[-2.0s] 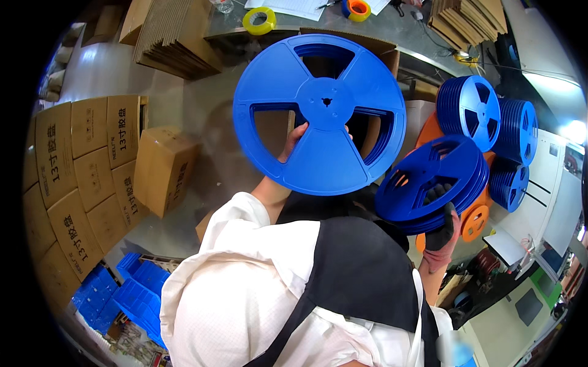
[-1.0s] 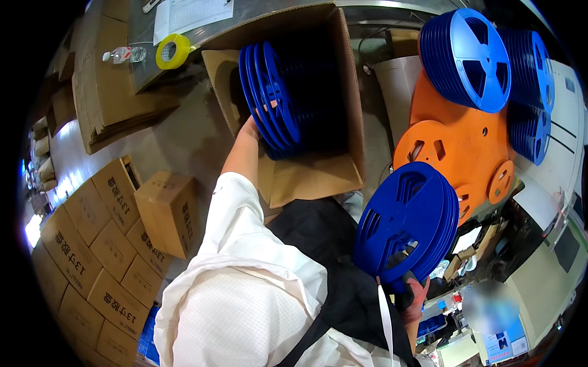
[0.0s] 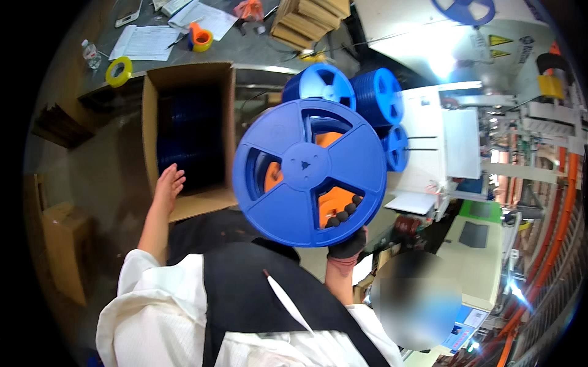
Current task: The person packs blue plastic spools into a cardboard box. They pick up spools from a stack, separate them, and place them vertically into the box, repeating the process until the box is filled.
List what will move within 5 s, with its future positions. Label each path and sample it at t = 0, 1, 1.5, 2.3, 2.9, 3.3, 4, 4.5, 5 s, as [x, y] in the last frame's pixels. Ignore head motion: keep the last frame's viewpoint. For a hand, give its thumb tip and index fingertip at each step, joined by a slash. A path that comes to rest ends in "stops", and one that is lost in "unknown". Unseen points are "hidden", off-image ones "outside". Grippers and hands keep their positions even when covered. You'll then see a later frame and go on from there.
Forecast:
short stack of blue spools: [309, 172] [313, 157] [336, 182] [334, 174] [322, 159] [340, 191] [321, 160] hidden hidden
small bunch of blue spools: hidden hidden [206, 156] [153, 152] [226, 152] [196, 154] [137, 159] [211, 143] [188, 152]
left hand: [174, 167]/[177, 164] [285, 185]/[265, 139] [182, 180]/[235, 157] [144, 182]/[185, 145] [251, 185]/[266, 155] [173, 175]/[223, 161] [145, 196]/[174, 158] [225, 178]/[240, 155] [169, 179]/[210, 159]
right hand: [364, 225]/[358, 200] [355, 225]/[346, 192] [376, 217]/[370, 192] [394, 230]/[389, 201] [331, 219]/[337, 195] [379, 216]/[371, 196] [390, 211]/[377, 185] [204, 249]/[207, 188] [321, 178]/[309, 146]

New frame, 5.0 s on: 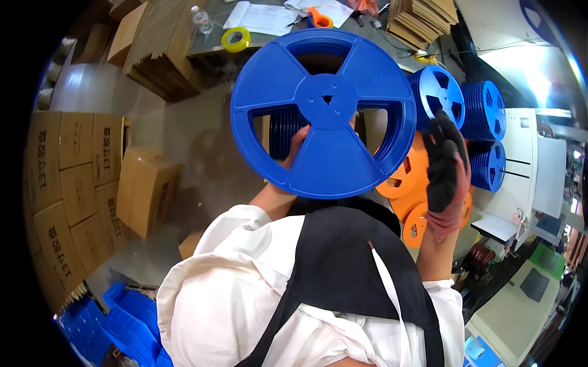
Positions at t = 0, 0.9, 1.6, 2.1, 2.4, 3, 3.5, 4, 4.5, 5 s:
small bunch of blue spools: [323, 111] [275, 106] [281, 103] hidden hidden hidden hidden hidden hidden hidden
tall stack of blue spools: [436, 96] [436, 96] [436, 96] [436, 96] [434, 99] [431, 105] [435, 108] [369, 96] [366, 110] [392, 123]
left hand: [306, 126]/[346, 120] [286, 110]/[282, 107] [270, 115]/[270, 124] [277, 180]/[272, 181] [298, 207]/[294, 206] [305, 203]/[300, 201] [290, 180]/[289, 175] [287, 146]/[285, 143] [267, 139]/[267, 132] [282, 108]/[283, 99]
right hand: [451, 152]/[441, 124] [382, 180]/[373, 179] [378, 169]/[370, 168] [417, 120]/[429, 112] [408, 119]/[420, 104] [404, 123]/[407, 115] [408, 121]/[413, 114] [436, 104]/[423, 95] [434, 145]/[425, 136] [458, 166]/[451, 159]

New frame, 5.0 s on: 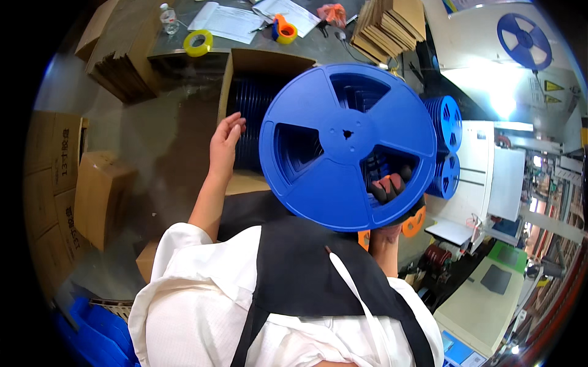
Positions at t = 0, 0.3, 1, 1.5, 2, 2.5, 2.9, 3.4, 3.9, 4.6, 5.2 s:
tall stack of blue spools: [349, 145] [352, 147] [346, 148] [351, 149] [364, 138] [354, 143] [346, 150] [347, 154] [374, 154] [359, 146] [349, 158]
small bunch of blue spools: hidden hidden [231, 108] [221, 112] [197, 104] [306, 135] [230, 112] [224, 118] [194, 126] [312, 145] [225, 124]
left hand: [239, 125]/[241, 114] [315, 140]/[308, 119] [214, 114]/[261, 105] [203, 120]/[250, 107] [218, 112]/[231, 100] [308, 156]/[295, 126] [214, 126]/[255, 118] [200, 127]/[248, 109] [179, 147]/[216, 125] [311, 172]/[294, 133] [213, 136]/[249, 129]
right hand: [413, 188]/[407, 182] [413, 187]/[395, 165] [384, 179]/[371, 163] [411, 185]/[398, 163] [427, 193]/[416, 162] [351, 181]/[344, 162] [368, 169]/[357, 155] [389, 187]/[381, 165] [433, 224]/[424, 187] [336, 189]/[336, 172] [372, 170]/[361, 156]

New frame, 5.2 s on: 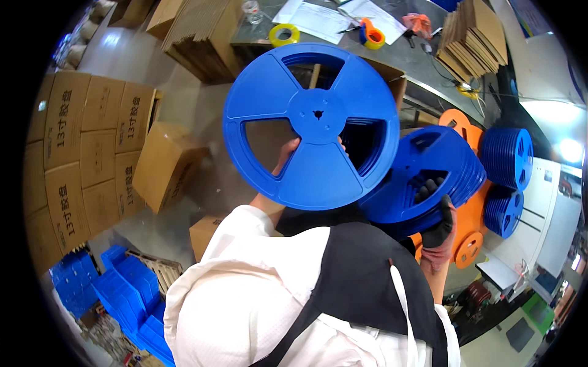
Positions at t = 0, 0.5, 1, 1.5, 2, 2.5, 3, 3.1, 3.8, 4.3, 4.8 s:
tall stack of blue spools: [425, 179] [409, 169] [410, 155] [423, 171] [423, 178] [426, 172] [439, 202] [445, 210] [444, 222] [441, 235] [441, 236]
small bunch of blue spools: [312, 125] [314, 117] [314, 128] [309, 118] [313, 103] [321, 95] hidden hidden hidden hidden hidden
left hand: [300, 136]/[336, 134] [296, 129]/[334, 128] [322, 140]/[319, 132] [320, 129]/[315, 121] [320, 107]/[318, 108] [296, 145]/[294, 148] [301, 154]/[301, 150] [313, 148]/[314, 142] [379, 167]/[388, 153] [420, 228]/[412, 189] [416, 223]/[411, 188]
right hand: [447, 197]/[439, 180] [445, 208]/[436, 193] [433, 216]/[424, 205] [429, 233]/[422, 224] [425, 239]/[417, 233] [434, 233]/[427, 223] [468, 250]/[461, 225] [475, 259]/[470, 233] [481, 269]/[482, 243] [459, 257]/[448, 231] [449, 256]/[444, 231]

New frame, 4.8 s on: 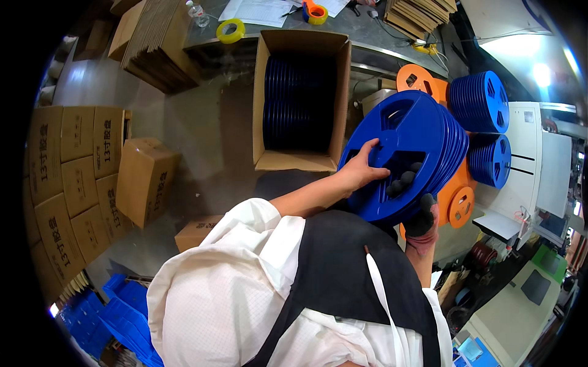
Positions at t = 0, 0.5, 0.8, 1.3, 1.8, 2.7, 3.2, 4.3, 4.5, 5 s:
tall stack of blue spools: [404, 156] [440, 167] [412, 163] [395, 148] [395, 134] stops
single blue spool: hidden hidden hidden hidden hidden [280, 70] [291, 105] hidden hidden hidden
single blue spool: hidden hidden hidden hidden hidden hidden hidden [284, 74] [277, 72] [272, 80]
left hand: [388, 173]/[376, 139] [299, 157]/[297, 151] [262, 172]/[257, 169] [263, 117]/[249, 100] [261, 113]/[255, 98] [258, 112]/[253, 98] [259, 111]/[254, 99] [287, 126]/[274, 115] [287, 137]/[270, 132] [289, 139]/[270, 133]
right hand: [430, 194]/[418, 169] [417, 180]/[423, 170] [375, 180]/[389, 167] [375, 177]/[390, 159] [273, 81]/[278, 71] [292, 68]/[297, 64] [285, 105]/[290, 97] [279, 74]/[286, 68] [288, 67]/[292, 64] [281, 87]/[287, 81]

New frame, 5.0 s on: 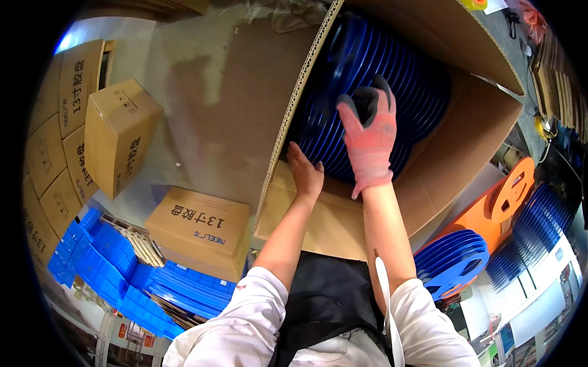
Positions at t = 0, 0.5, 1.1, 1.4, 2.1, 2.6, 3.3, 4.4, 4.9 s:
left hand: [318, 161]/[291, 142] [321, 163]/[296, 139] [313, 110]/[306, 61] [300, 106]/[295, 58] [299, 109]/[296, 61] [298, 108]/[299, 59] [293, 107]/[289, 58] [295, 106]/[296, 58] [297, 106]/[296, 59]
right hand: [349, 106]/[367, 96] [393, 153]/[407, 135] [407, 126]/[426, 120] [408, 123]/[427, 119] [412, 126]/[416, 104] [411, 108]/[417, 95] [395, 104]/[400, 88] [382, 93]/[389, 80] [371, 91]/[375, 75]

